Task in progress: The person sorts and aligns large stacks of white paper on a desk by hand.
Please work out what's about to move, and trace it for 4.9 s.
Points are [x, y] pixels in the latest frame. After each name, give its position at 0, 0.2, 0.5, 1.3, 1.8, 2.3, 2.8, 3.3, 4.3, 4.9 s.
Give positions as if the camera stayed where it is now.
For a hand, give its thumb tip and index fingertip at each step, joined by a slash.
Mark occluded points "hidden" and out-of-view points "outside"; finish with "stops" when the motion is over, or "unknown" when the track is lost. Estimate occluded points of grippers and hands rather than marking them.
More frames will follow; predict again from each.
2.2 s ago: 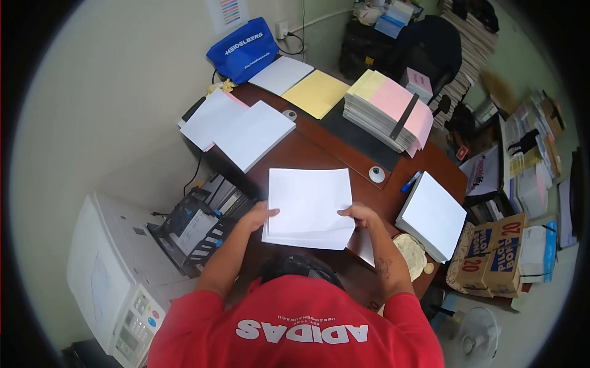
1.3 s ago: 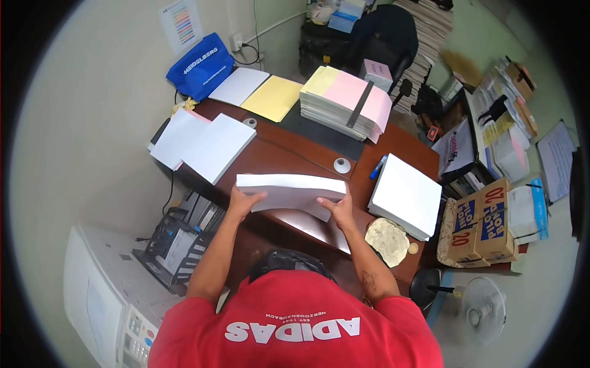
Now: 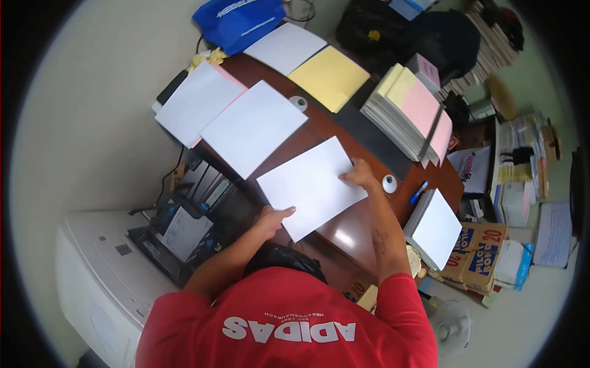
stack of white paper: [254, 127] [254, 127] [251, 129] [248, 130] [280, 130] [310, 184] [312, 184] [310, 184] [303, 170] [324, 178]
left hand: [293, 209]/[291, 207] [274, 201]/[267, 210] [221, 160]/[225, 170] [231, 147]/[235, 151] [256, 170]/[251, 153] [295, 217]/[294, 211] [298, 219]/[293, 216] [299, 213]/[300, 211] [265, 188]/[263, 162] [284, 177]/[283, 156]
right hand: [341, 177]/[348, 164] [339, 174]/[348, 155] [287, 121]/[301, 108] [278, 122]/[295, 116] [325, 123]/[333, 114] [350, 181]/[354, 175] [356, 182]/[354, 178] [355, 188]/[359, 183] [333, 202]/[345, 177] [349, 209]/[365, 194]

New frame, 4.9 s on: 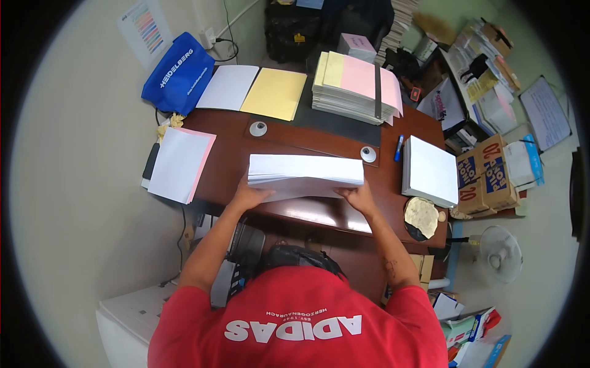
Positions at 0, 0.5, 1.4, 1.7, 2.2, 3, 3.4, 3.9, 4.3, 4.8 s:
stack of white paper: [305, 176] [306, 180] [312, 185] [308, 194] [309, 189] [311, 193] [307, 190] [312, 187] [320, 187] [318, 148]
left hand: [271, 190]/[263, 174] [272, 198]/[267, 181] [280, 193]/[278, 185] [275, 178]/[280, 184] [280, 189]/[276, 179] [282, 204]/[276, 195] [284, 197]/[277, 191] [280, 171]/[282, 180] [291, 188]/[283, 187] [278, 179]/[276, 167]
right hand: [337, 189]/[344, 170] [339, 193]/[351, 168] [338, 182]/[336, 176] [336, 195]/[342, 179] [342, 189]/[349, 171] [342, 194]/[342, 190] [342, 190]/[342, 182] [342, 190]/[341, 187] [340, 182]/[338, 179] [354, 181]/[357, 170]

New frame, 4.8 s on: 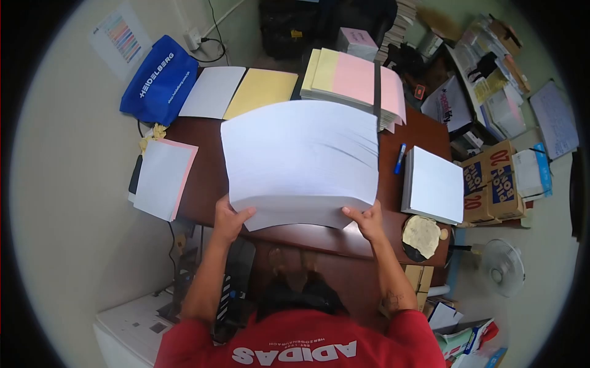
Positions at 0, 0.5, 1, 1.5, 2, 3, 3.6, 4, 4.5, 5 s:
stack of white paper: [301, 170] [302, 195] [296, 201] [293, 208] [279, 210] [298, 242] [297, 242] [291, 230] [284, 211] [286, 229]
left hand: [253, 209]/[252, 194] [264, 216]/[256, 198] [269, 222]/[259, 198] [270, 217]/[254, 187] [254, 226]/[251, 220] [286, 263]/[278, 257] [281, 255]/[274, 246] [265, 227]/[267, 227] [268, 231]/[255, 224] [273, 243]/[273, 243]
right hand: [343, 210]/[347, 194] [331, 216]/[341, 202] [324, 220]/[336, 201] [324, 224]/[332, 204] [299, 187]/[309, 166] [329, 263]/[333, 241] [317, 233]/[321, 223] [313, 231]/[320, 220] [308, 216]/[306, 222] [313, 244]/[325, 223]

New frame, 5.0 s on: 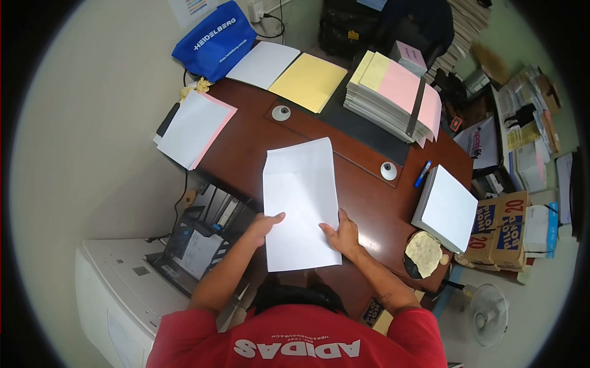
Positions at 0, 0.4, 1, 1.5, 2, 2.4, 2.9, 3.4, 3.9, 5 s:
stack of white paper: [301, 205] [307, 206] [305, 199] [309, 199] [303, 197] [301, 195] [299, 188] [307, 198] [301, 200] [322, 176]
left hand: [285, 214]/[284, 215] [286, 205]/[282, 205] [293, 186]/[285, 186] [288, 189]/[277, 177] [284, 177]/[280, 175] [297, 179]/[283, 160] [294, 175]/[274, 160] [305, 171]/[283, 177] [296, 187]/[278, 188] [292, 207]/[284, 187]
right hand: [322, 226]/[339, 211] [325, 224]/[330, 211] [317, 191]/[328, 186] [326, 179]/[334, 178] [322, 186]/[330, 182] [300, 192]/[325, 167] [300, 194]/[323, 169] [316, 182]/[320, 185] [313, 190]/[317, 190] [336, 211]/[345, 201]

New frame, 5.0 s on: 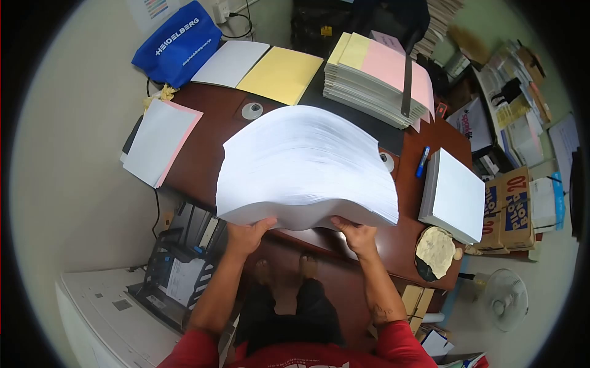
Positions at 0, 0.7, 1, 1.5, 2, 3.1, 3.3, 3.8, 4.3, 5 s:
stack of white paper: [306, 175] [311, 191] [311, 193] [308, 187] [302, 203] [331, 188] [332, 184] [335, 194] [348, 197] [470, 191]
left hand: [272, 219]/[259, 195] [276, 224]/[259, 192] [271, 227]/[253, 191] [271, 206]/[259, 185] [266, 240]/[279, 244] [286, 209]/[279, 189] [286, 206]/[277, 186] [284, 210]/[281, 192] [293, 218]/[292, 191] [451, 179]/[439, 176]
right hand: [330, 218]/[339, 203] [333, 225]/[351, 195] [339, 225]/[357, 196] [330, 217]/[344, 193] [322, 203]/[322, 205] [371, 208]/[386, 175] [374, 207]/[386, 174] [378, 217]/[382, 202] [392, 234]/[401, 206] [491, 209]/[483, 209]

